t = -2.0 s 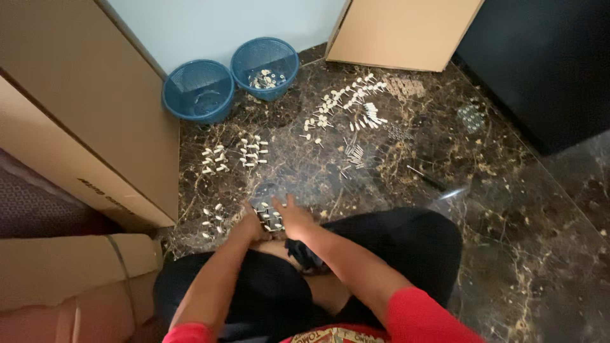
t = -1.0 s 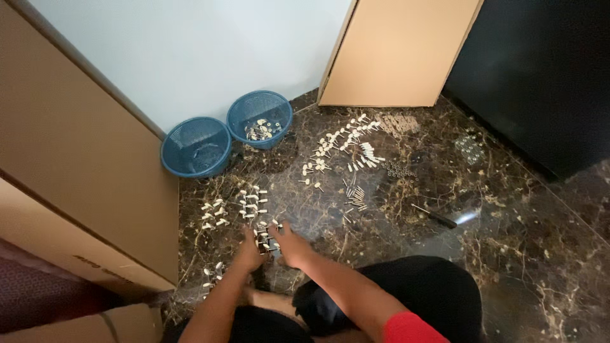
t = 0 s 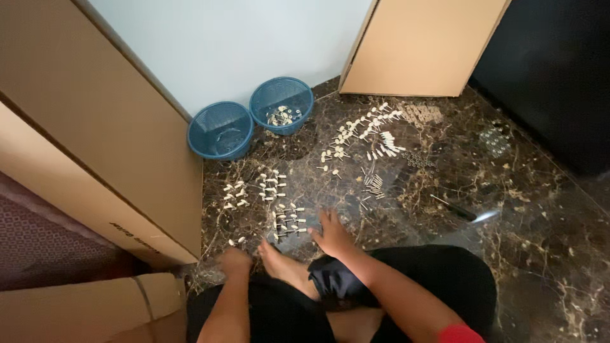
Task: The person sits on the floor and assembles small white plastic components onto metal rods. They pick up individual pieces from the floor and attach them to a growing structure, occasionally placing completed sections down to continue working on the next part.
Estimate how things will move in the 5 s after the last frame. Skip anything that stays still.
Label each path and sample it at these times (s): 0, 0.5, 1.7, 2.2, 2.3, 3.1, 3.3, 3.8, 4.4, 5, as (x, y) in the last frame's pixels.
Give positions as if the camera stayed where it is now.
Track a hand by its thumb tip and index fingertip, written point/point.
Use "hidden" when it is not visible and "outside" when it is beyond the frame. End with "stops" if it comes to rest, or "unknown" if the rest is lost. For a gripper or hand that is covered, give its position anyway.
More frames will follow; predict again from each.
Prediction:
left hand: (239, 253)/(233, 257) (239, 238)/(229, 239) (248, 215)/(221, 208) (250, 203)/(239, 183) (249, 198)/(239, 180) (279, 200)/(265, 172) (282, 197)/(277, 173) (277, 187)/(278, 169) (347, 215)/(328, 199) (348, 229)/(328, 213)
right hand: (311, 227)/(320, 209) (318, 212)/(329, 192) (363, 194)/(375, 187) (362, 187)/(372, 179) (360, 186)/(370, 177) (359, 184)/(368, 176) (359, 190)/(367, 181) (386, 187)/(392, 177) (441, 163)/(439, 169) (491, 159)/(501, 150)

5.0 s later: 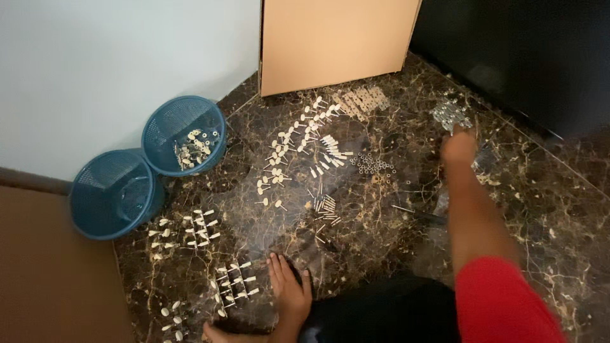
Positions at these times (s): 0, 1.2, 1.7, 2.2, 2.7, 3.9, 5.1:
metal mounting plate: hidden (403, 162) (377, 253) outside (313, 335) (286, 266) (279, 278)
left hand: (305, 271)/(280, 256) (329, 306)/(313, 284) outside outside (316, 335)/(325, 328) (293, 278)/(294, 270) (287, 290)/(291, 278)
right hand: (448, 137)/(457, 123) (414, 177)/(414, 189) (387, 278)/(407, 260) outside outside (290, 179)/(293, 178) (290, 248)/(288, 238)

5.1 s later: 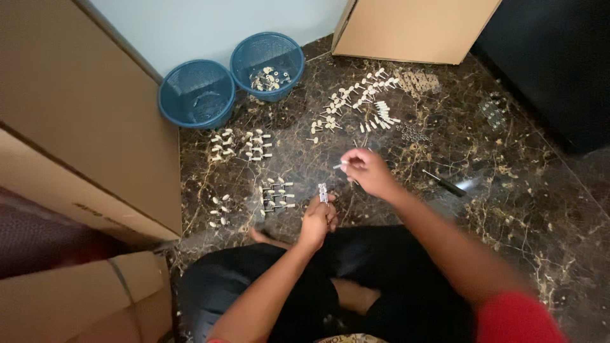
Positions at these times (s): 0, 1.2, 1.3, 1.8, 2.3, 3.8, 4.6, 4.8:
metal mounting plate: (323, 196) (325, 201) (325, 203) (325, 206) (322, 210) (329, 195) (324, 203) (319, 199)
white-headed tuning peg: (341, 165) (334, 201) (333, 203) (332, 204) (326, 194) (336, 187) (333, 191) (326, 188)
black-handled screwdriver: (445, 184) (445, 184) (445, 184) (445, 184) (445, 184) (445, 184) (436, 176) (434, 174)
left hand: (328, 206)/(332, 199) (321, 203)/(331, 218) (325, 206)/(335, 220) (328, 212)/(334, 224) (328, 215)/(331, 207) (326, 202)/(332, 196) (326, 206)/(333, 205) (319, 199)/(329, 202)
right hand: (346, 167)/(345, 160) (332, 201)/(332, 198) (333, 201)/(332, 201) (333, 203)/(331, 201) (407, 134)/(404, 130) (337, 189)/(330, 172) (389, 147)/(390, 156) (435, 177)/(442, 186)

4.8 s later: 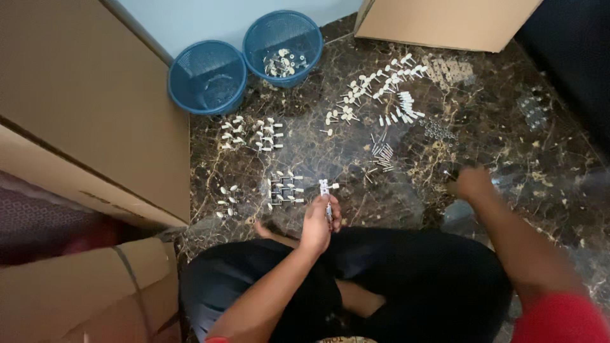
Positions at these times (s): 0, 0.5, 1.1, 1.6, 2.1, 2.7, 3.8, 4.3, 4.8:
metal mounting plate: (326, 197) (329, 194) (335, 199) (331, 199) (331, 200) (330, 201) (329, 203) (339, 199) (344, 200)
white-headed tuning peg: (335, 186) (339, 186) hidden hidden hidden hidden (335, 186) (346, 188) (351, 192)
black-handled screwdriver: (455, 176) hidden hidden hidden hidden hidden (422, 215) stops
left hand: (326, 197)/(336, 201) (333, 199)/(341, 200) (334, 201)/(341, 206) (329, 202)/(336, 204) (331, 205)/(336, 209) (331, 207)/(337, 211) (333, 209)/(337, 200) (341, 207)/(348, 206) (344, 210)/(351, 208)
right hand: (456, 179)/(462, 188) (418, 150)/(421, 154) (343, 204)/(331, 183) (334, 204)/(330, 187) (337, 203)/(328, 186) (334, 205)/(327, 187) (405, 195)/(412, 198) (362, 192)/(360, 174) (354, 196)/(352, 189)

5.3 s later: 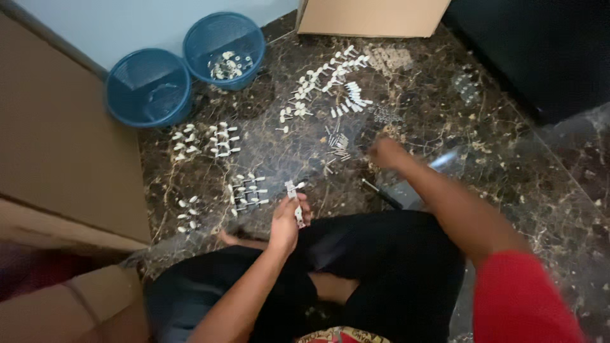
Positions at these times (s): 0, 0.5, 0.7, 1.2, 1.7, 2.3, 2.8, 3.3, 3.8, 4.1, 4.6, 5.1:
metal mounting plate: (295, 203) (296, 191) stops
white-headed tuning peg: (300, 186) (303, 183) (304, 182) (307, 183) (307, 180) (310, 180) (308, 180) (310, 179) (308, 179) (312, 182) (307, 198) (311, 184)
small metal post: hidden hidden hidden hidden hidden hidden hidden (323, 145) (323, 167) (327, 166) (324, 170) (313, 176)
left hand: (296, 200)/(304, 199) (300, 194)/(307, 194) (301, 193)/(308, 194) (303, 194)/(311, 194) (309, 204)/(312, 192) (311, 202)/(314, 192) (309, 202)/(312, 192) (306, 199)/(312, 191) (299, 198)/(305, 196) (307, 198)/(314, 196) (302, 206)/(306, 213) (304, 199)/(309, 192)
right hand: (372, 153)/(373, 157) (380, 119)/(379, 119) (381, 120)/(379, 122) (359, 144)/(362, 150) (350, 124)/(355, 126) (328, 118)/(333, 116) (329, 159)/(332, 158) (320, 151)/(322, 150) (335, 169)/(327, 169) (336, 168)/(329, 172) (326, 166)/(325, 165) (320, 176)/(318, 170)

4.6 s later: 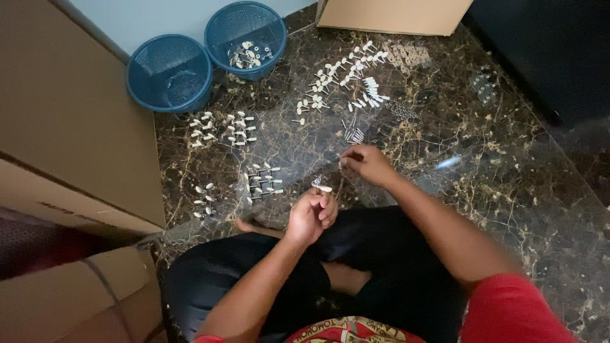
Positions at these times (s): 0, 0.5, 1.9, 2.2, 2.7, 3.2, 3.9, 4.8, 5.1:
white-headed tuning peg: (325, 189) (330, 175) (325, 177) (327, 178) (330, 179) (329, 183) (324, 180) stops
left hand: (320, 196)/(323, 204) (322, 190)/(327, 183) (313, 184)/(317, 185) (315, 184)/(321, 185) (318, 185)/(324, 186) (318, 189)/(322, 178) stops
right hand: (343, 160)/(341, 159) (337, 168)/(335, 163) (323, 184)/(319, 180) (324, 181)/(322, 175) (325, 182)/(323, 175) (323, 185)/(322, 179) (340, 176)/(331, 170) (372, 144)/(371, 148) (370, 148)/(368, 152)

